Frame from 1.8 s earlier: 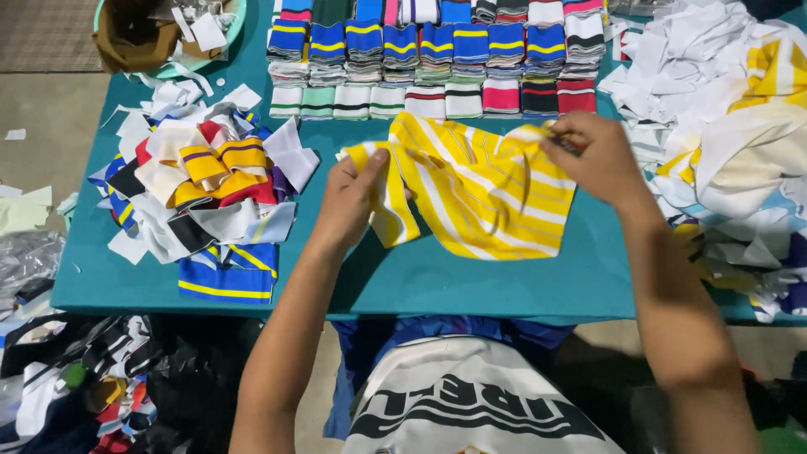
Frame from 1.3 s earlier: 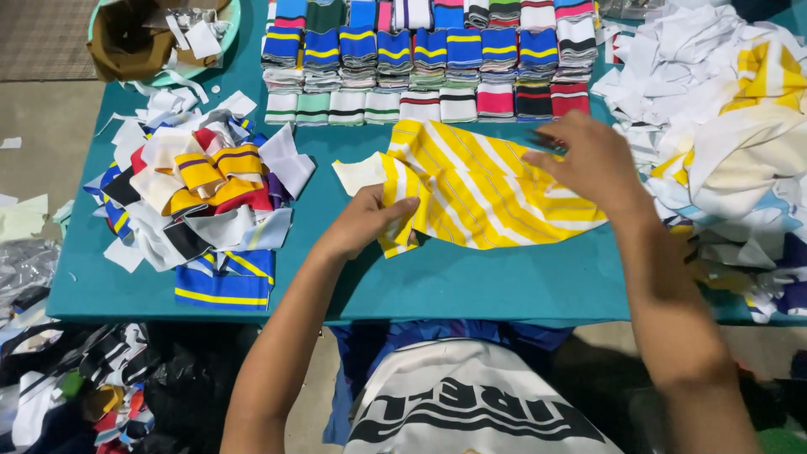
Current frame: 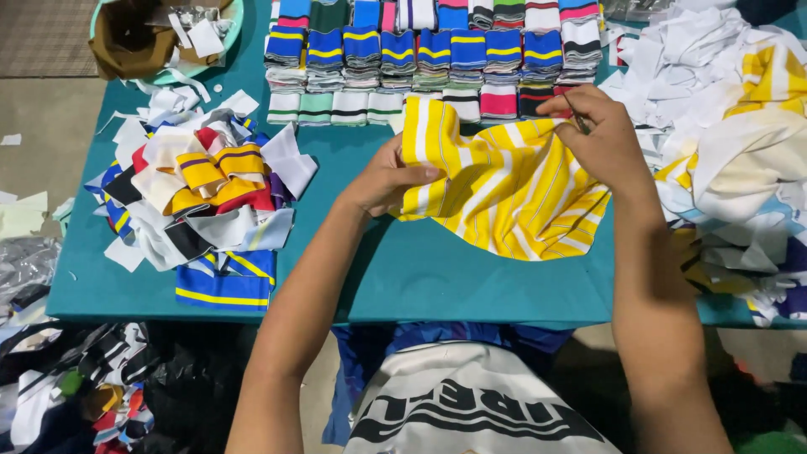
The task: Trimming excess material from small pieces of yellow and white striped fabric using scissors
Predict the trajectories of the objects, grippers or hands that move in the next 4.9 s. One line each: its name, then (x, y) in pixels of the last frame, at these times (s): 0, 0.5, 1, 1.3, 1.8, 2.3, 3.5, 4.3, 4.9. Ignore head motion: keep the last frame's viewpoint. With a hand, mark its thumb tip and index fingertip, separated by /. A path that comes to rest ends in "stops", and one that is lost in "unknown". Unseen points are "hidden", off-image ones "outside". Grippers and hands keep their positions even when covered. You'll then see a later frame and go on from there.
yellow and white striped fabric: (502, 180) (511, 183) (505, 186) (505, 200) (493, 196) (493, 179) (488, 182) (490, 162) (493, 167)
small thread snip scissors: (576, 116) (582, 124) (564, 122) (538, 126) (538, 144) (559, 131) (534, 143) (487, 160) (485, 160)
left hand: (442, 175)/(444, 143) (433, 177)/(445, 181) (454, 175)/(455, 179) (488, 226)/(499, 223) (465, 161)/(457, 153) (449, 157)/(448, 133) (462, 169)/(455, 146) (459, 144)/(445, 115) (463, 161)/(445, 139)
right hand: (561, 130)/(543, 108) (564, 132)/(551, 99) (551, 125)/(549, 114) (532, 136)/(524, 126) (516, 156)/(524, 147) (538, 128)/(539, 108) (509, 154)/(507, 139) (497, 135)/(477, 180) (492, 134)/(482, 180)

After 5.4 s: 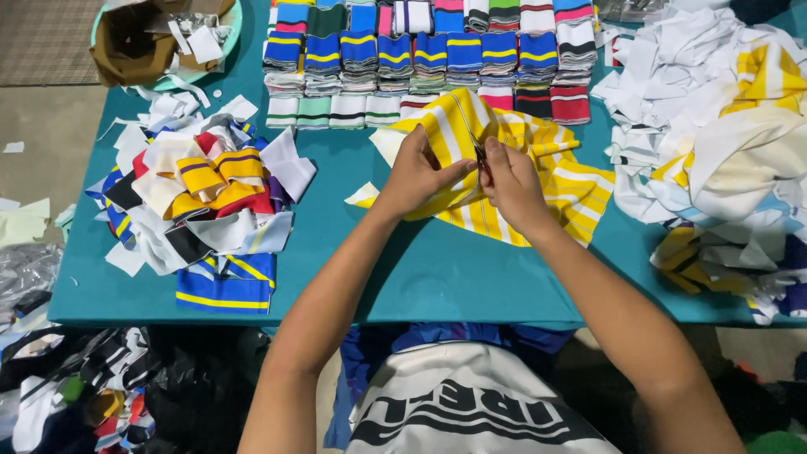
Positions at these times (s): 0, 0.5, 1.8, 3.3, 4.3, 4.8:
small thread snip scissors: (483, 161) (482, 158) (484, 157) (484, 156) (575, 113) (598, 112)
left hand: (462, 166)/(448, 141) (465, 166)/(452, 139) (471, 172)/(461, 137) (465, 190)/(463, 156) (425, 133)/(436, 136) (431, 153)/(437, 149)
right hand: (492, 136)/(480, 178) (489, 140)/(482, 180) (491, 137)/(482, 175) (491, 135)/(484, 175) (540, 128)/(539, 129) (585, 127)/(589, 127)

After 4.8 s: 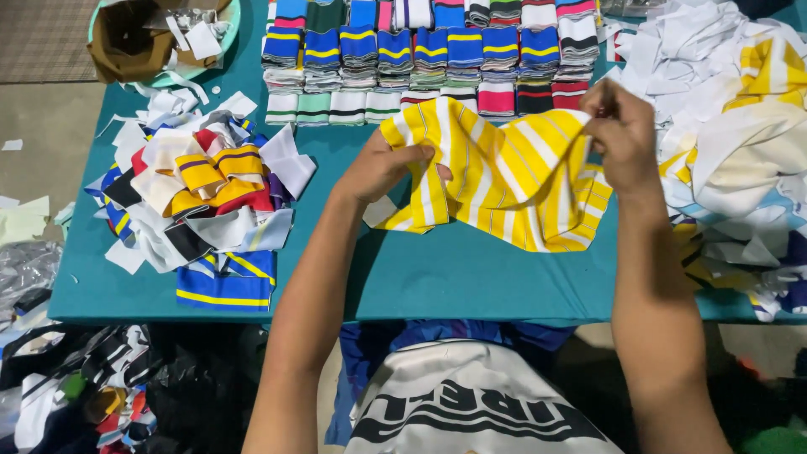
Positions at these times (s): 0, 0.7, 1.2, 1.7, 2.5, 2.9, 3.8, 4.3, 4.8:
yellow and white striped fabric: (494, 177) (492, 188) (478, 172) (479, 171) (481, 168) (485, 168) stops
small thread snip scissors: (603, 107) (562, 135) (484, 156) (472, 156) (476, 157) (480, 157) stops
left hand: (433, 149)/(440, 145) (440, 135)/(442, 151) (452, 157)/(438, 125) (464, 152)/(448, 125) (468, 161)/(457, 137) (487, 164)/(466, 141) (476, 177)/(462, 150) (478, 184)/(461, 153) (481, 188)/(471, 152)
right hand: (589, 122)/(594, 123) (543, 148)/(560, 134) (495, 149)/(479, 166) (487, 145)/(477, 184) (485, 146)/(478, 179) (486, 141)/(479, 178) (489, 140)/(481, 172) stops

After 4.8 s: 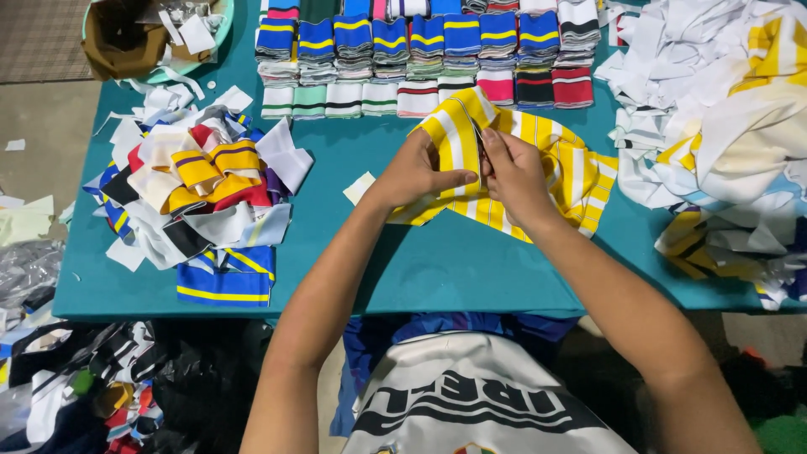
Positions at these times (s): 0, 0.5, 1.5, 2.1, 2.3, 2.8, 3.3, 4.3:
yellow and white striped fabric: (485, 164) (484, 161) (509, 167) (496, 165) (500, 165) (500, 157) (502, 158) (507, 158)
small thread snip scissors: (480, 144) (555, 130) (644, 91) (607, 71) (567, 69) (470, 135) (481, 138) (487, 135)
left hand: (479, 181)/(469, 145) (400, 88)/(412, 108) (390, 143)/(394, 158) (389, 115)/(400, 121) (439, 117)/(435, 103) (453, 127)/(433, 97) (473, 135)/(453, 91) (482, 140)/(463, 96)
right hand: (487, 129)/(480, 163) (542, 145)/(550, 126) (615, 106)/(622, 91) (588, 83)/(593, 65) (547, 66)/(544, 70) (479, 120)/(477, 166) (488, 121)/(473, 127) (493, 120)/(478, 129)

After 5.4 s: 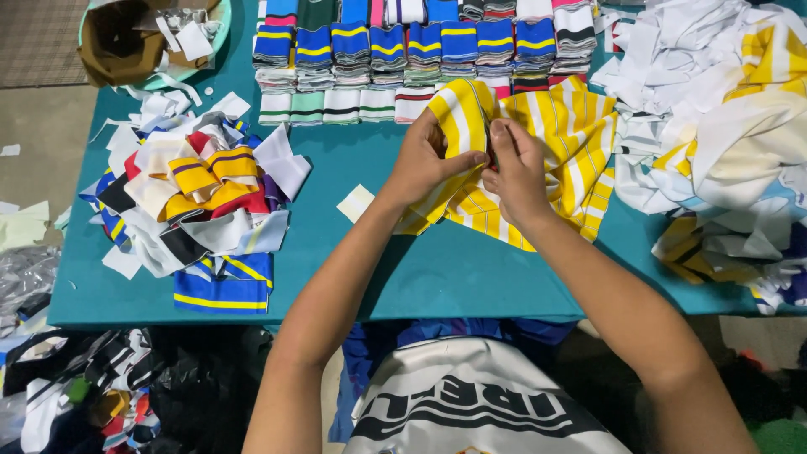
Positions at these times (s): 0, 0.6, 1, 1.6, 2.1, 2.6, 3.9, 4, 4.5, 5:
left hand: (484, 162)/(469, 110) (486, 169)/(473, 115) (483, 171)/(473, 116) (479, 177)/(473, 120) (471, 179)/(469, 126) (475, 137)/(469, 119) (491, 155)/(472, 101) (489, 152)/(471, 104) (470, 136)/(454, 105) (474, 139)/(457, 106)
right hand: (497, 124)/(482, 135) (500, 123)/(484, 136) (500, 120)/(484, 139) (499, 119)/(484, 139) (500, 117)/(489, 142) (489, 125)/(479, 143) (502, 120)/(492, 144) (503, 117)/(489, 140) (496, 116)/(482, 156) (492, 118)/(488, 160)

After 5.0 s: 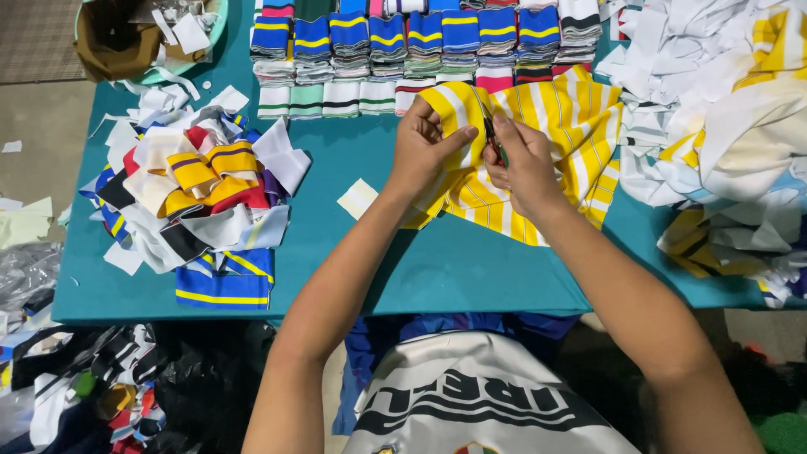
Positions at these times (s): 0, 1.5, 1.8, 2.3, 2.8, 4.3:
yellow and white striped fabric: (511, 156) (502, 177) (497, 165) (496, 171) (492, 160) (508, 157)
small thread snip scissors: (493, 139) (491, 152) (525, 125) (533, 119) (497, 116) (489, 136)
left hand: (476, 132)/(459, 97) (450, 104)/(446, 106) (414, 82)/(419, 85) (450, 116)/(451, 102) (453, 120)/(428, 73) (478, 142)/(454, 88)
right hand: (495, 110)/(490, 153) (469, 163)/(487, 160) (522, 130)/(520, 123) (508, 131)/(519, 101) (503, 109)/(483, 140) (489, 123)/(487, 153)

